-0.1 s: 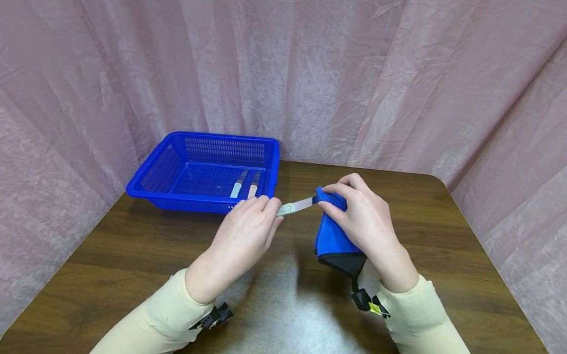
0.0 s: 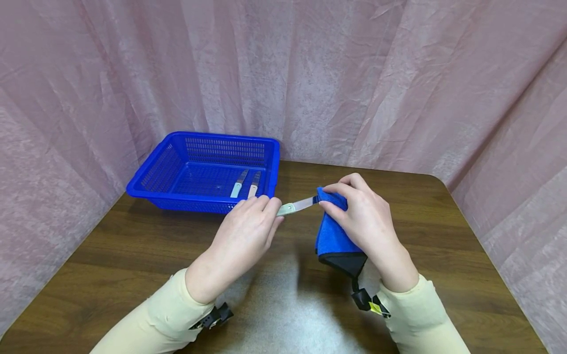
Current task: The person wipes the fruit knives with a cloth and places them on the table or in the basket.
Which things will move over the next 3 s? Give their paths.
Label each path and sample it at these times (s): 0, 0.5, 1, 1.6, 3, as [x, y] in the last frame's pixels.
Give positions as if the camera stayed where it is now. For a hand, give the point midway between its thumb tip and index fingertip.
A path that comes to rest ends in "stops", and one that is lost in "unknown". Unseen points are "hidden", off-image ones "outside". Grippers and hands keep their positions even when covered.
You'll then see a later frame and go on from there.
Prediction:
green-handled fruit knife: [288, 208] [288, 207] [287, 207] [284, 207] [266, 191]
blue and black cloth: [338, 235] [342, 233] [343, 232] [351, 232] [357, 242]
left hand: [277, 215] [276, 215] [276, 214] [271, 212] [251, 198]
right hand: [319, 197] [325, 194] [327, 193] [335, 193] [335, 205]

